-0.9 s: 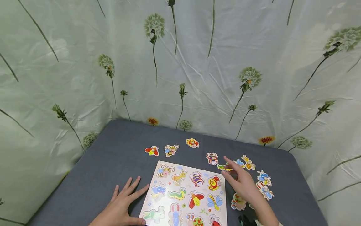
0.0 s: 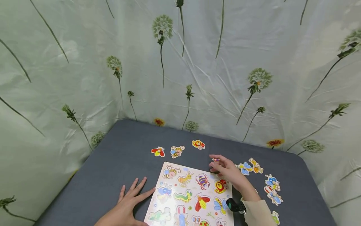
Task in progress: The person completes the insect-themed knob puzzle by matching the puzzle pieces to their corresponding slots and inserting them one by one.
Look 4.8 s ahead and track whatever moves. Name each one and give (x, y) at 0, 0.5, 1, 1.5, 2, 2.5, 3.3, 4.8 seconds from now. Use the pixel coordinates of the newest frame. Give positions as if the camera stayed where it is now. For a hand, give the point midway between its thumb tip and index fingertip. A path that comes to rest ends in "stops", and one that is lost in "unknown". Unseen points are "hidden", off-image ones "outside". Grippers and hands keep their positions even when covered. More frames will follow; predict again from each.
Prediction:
right hand: (209, 161) (193, 155) (182, 153) (177, 151) (175, 151) (174, 152) (173, 153) (176, 157)

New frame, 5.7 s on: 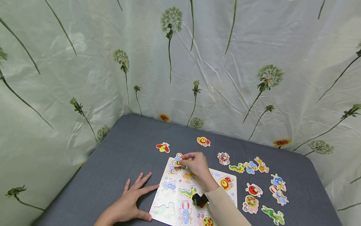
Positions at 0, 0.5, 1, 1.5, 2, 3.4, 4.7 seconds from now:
bee puzzle piece: (178, 159) (174, 165) (173, 166) (173, 167) (173, 167) (176, 167) (176, 167)
right hand: (178, 162) (173, 167) (171, 169) (172, 170) (171, 171) (231, 153) (262, 163)

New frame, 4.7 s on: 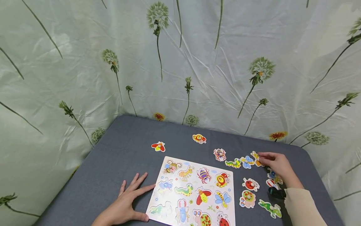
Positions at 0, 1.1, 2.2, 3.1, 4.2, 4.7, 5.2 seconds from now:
orange ant puzzle piece: (257, 159) (259, 158) (259, 158) (260, 156) (230, 159) (215, 160) (202, 161)
right hand: (259, 158) (260, 159) (260, 158) (262, 155) (231, 159) (216, 160) (203, 162)

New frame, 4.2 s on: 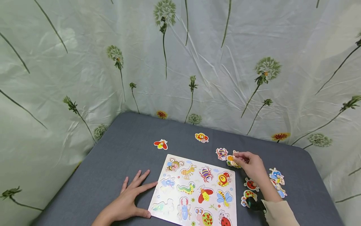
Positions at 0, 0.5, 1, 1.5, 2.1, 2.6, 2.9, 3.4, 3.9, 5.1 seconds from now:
orange ant puzzle piece: (233, 159) (218, 159) (205, 160) (192, 167) (186, 171) stops
right hand: (234, 159) (219, 159) (205, 161) (191, 168) (185, 172) (185, 172) (185, 173) (185, 173) (190, 169) (214, 155)

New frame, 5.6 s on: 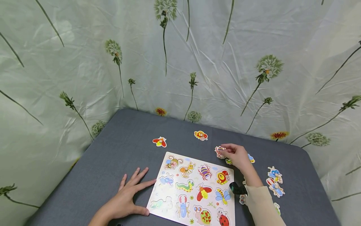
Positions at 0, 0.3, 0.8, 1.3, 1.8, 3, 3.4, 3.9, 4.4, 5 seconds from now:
purple spider puzzle piece: (220, 152) (220, 152) (221, 152) (221, 152) (221, 152) (220, 151) (219, 154) (216, 158) (212, 163) (206, 167)
right hand: (220, 150) (222, 151) (222, 153) (222, 154) (221, 154) (222, 153) (219, 155) (217, 161) (213, 165) (207, 170)

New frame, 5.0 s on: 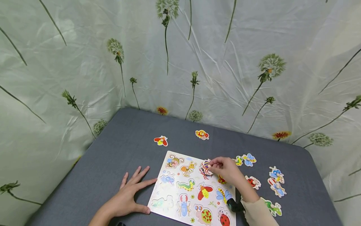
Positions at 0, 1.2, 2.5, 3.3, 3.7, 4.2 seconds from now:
right hand: (208, 169) (206, 174) (210, 158) (208, 138) (203, 134) (201, 135)

